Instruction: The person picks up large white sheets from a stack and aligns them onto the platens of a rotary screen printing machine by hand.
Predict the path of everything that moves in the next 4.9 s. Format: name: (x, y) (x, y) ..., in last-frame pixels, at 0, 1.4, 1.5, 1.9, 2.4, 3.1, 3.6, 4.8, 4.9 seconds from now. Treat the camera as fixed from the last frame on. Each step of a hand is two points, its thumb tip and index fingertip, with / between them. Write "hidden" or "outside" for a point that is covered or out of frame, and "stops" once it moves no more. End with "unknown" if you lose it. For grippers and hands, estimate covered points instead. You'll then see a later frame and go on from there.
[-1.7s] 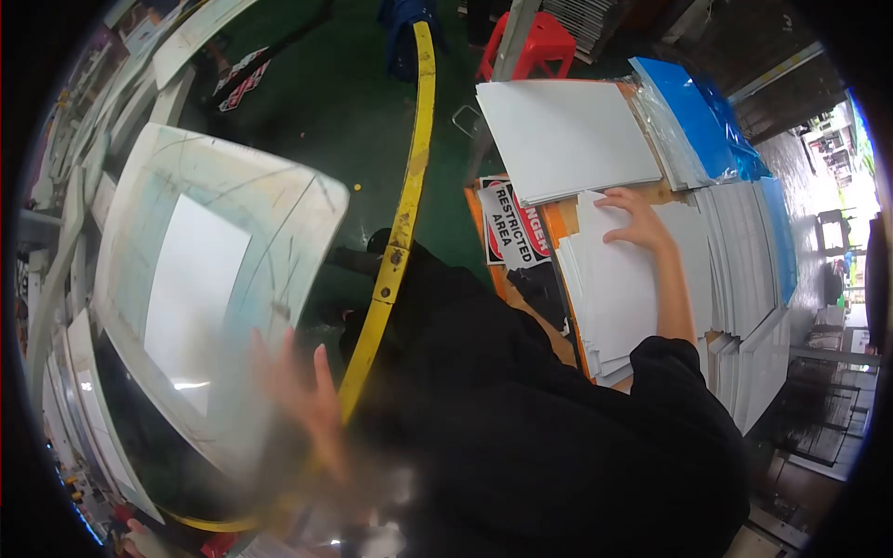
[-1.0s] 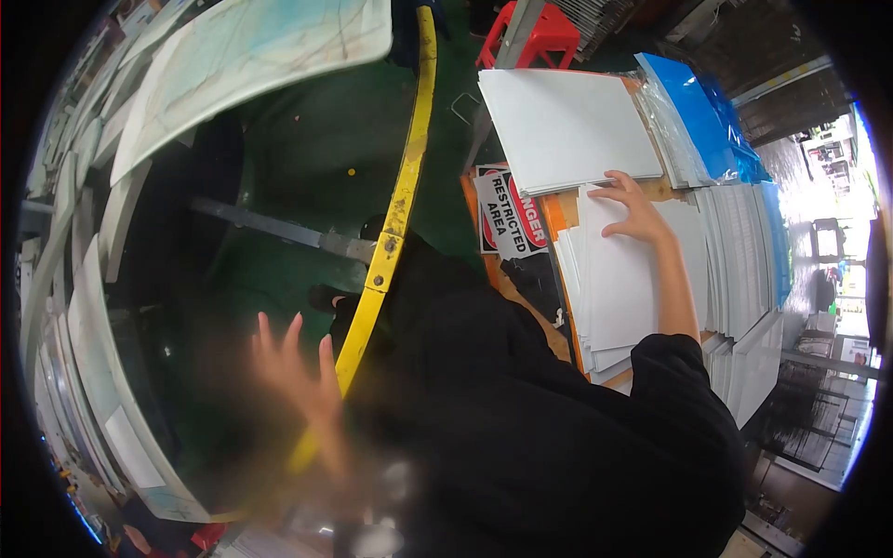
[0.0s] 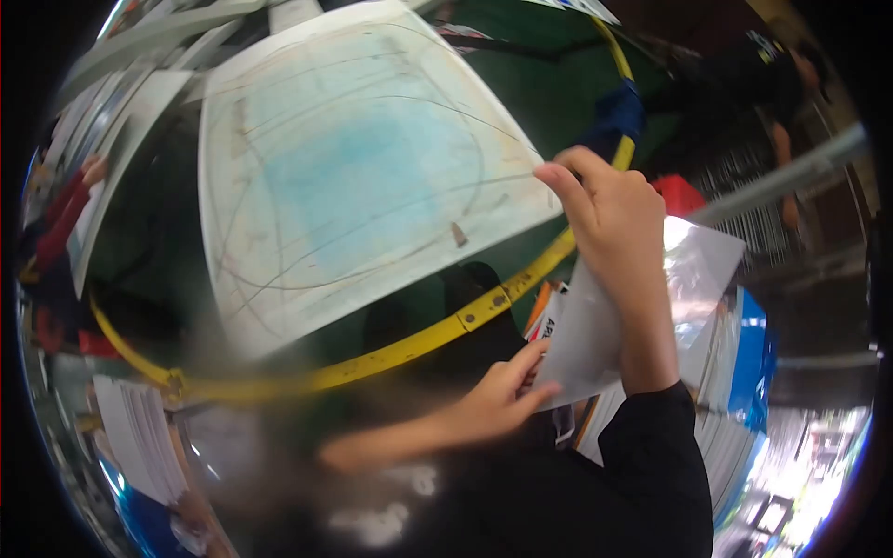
glossy white sheet: (614, 314) (329, 157) (330, 158) (335, 159) (337, 160) (350, 159) stops
left hand: (552, 384)/(552, 339) (281, 236)/(252, 206) (281, 235)/(253, 206) (280, 236)/(252, 205) (279, 234)/(250, 207) (302, 253)/(293, 213) (413, 359)/(420, 335) (441, 359)/(451, 335) (445, 359)/(455, 337)
right hand: (539, 170)/(564, 181) (419, 158)/(444, 123) (418, 159)/(443, 123) (423, 161)/(446, 127) (425, 163)/(448, 129) (496, 248)/(476, 202) (634, 434)/(656, 378) (657, 398)/(674, 382) (686, 377)/(678, 382)

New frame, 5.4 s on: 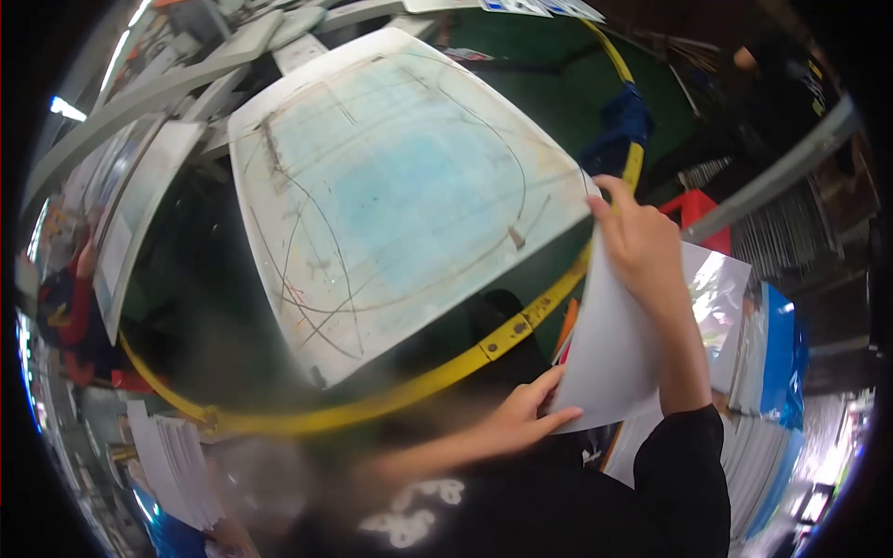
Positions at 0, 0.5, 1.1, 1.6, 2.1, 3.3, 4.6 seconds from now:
glossy white sheet: (635, 328) (343, 166) (308, 209) (311, 216) (310, 217) (486, 232) (486, 232)
left hand: (577, 414)/(576, 368) (323, 267)/(297, 241) (311, 282)/(278, 246) (312, 283)/(279, 249) (310, 282)/(280, 251) (530, 432)/(566, 383) (505, 423)/(536, 383)
right hand: (599, 199)/(602, 183) (529, 153)/(561, 123) (437, 166)/(459, 134) (437, 176)/(459, 144) (437, 181)/(457, 147) (659, 442)/(685, 394) (668, 419)/(686, 386)

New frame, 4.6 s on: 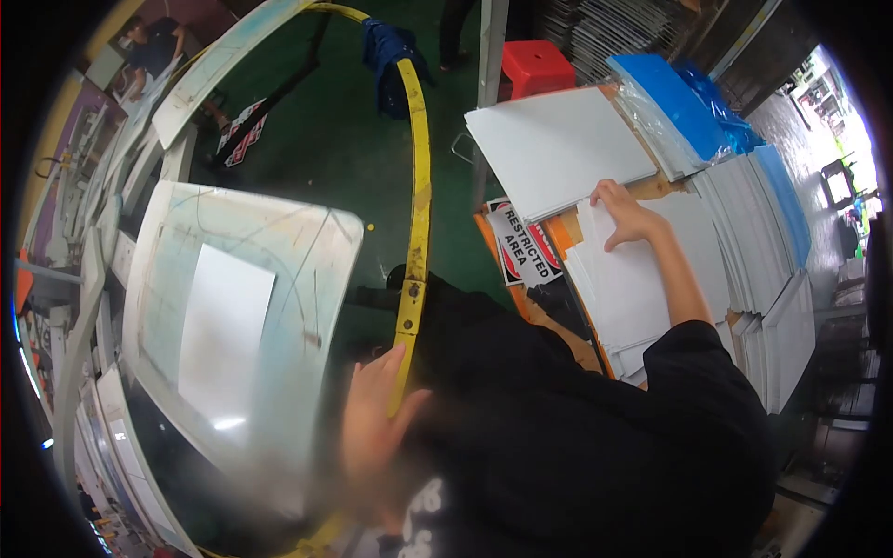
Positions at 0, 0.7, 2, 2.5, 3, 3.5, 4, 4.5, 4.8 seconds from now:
glossy white sheet: (642, 268) (597, 228) (207, 315) (214, 329) (219, 333) (216, 331) (219, 324) (233, 313) (233, 313)
left hand: (416, 396)/(402, 348) (491, 398)/(459, 335) (236, 383)/(209, 378) (242, 388)/(219, 386) (241, 389)/(219, 389) (242, 388)/(220, 388) (245, 389)/(218, 386) (300, 408)/(267, 404) (303, 428)/(288, 426)
right hand: (610, 248)/(597, 207) (495, 64)/(535, 104) (271, 237)/(274, 192) (266, 257)/(262, 205) (272, 257)/(267, 210) (268, 258)/(266, 211) (275, 257)/(261, 234) (568, 223)/(551, 189) (604, 246)/(588, 210)

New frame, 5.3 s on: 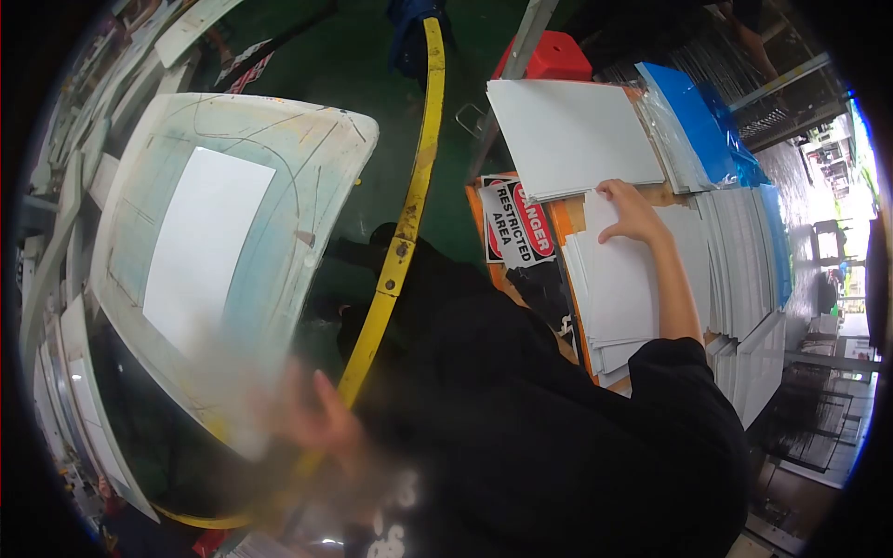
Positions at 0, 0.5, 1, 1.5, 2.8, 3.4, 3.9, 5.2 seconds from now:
glossy white sheet: (635, 272) (638, 265) (615, 251) (354, 199) (174, 255) (191, 266) (196, 263) (204, 246)
left hand: (304, 378)/(289, 364) (319, 361)/(303, 347) (382, 357)/(374, 335) (419, 341)/(419, 311) (154, 345)/(154, 333) (201, 349)/(171, 343) (201, 347)/(172, 346) (235, 387)/(209, 374)
right hand: (604, 239)/(603, 192) (601, 224)/(604, 193) (562, 147)/(574, 157) (203, 329)/(135, 241) (232, 169)/(248, 134) (233, 210)/(238, 160) (238, 205)/(240, 158) (522, 193)/(495, 140)

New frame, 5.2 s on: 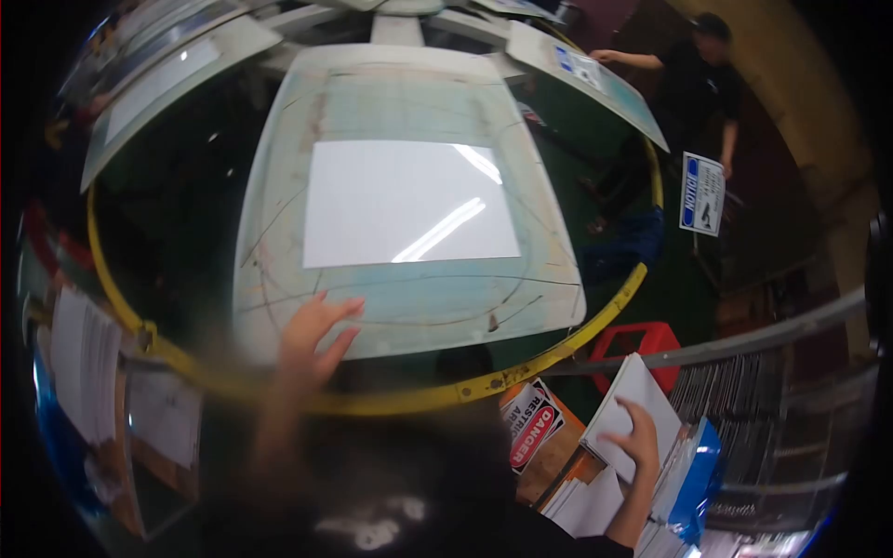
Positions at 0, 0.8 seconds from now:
left hand: (353, 334)/(358, 304) (451, 395)/(471, 391)
right hand: (601, 441)/(620, 401) (583, 514)/(615, 480)

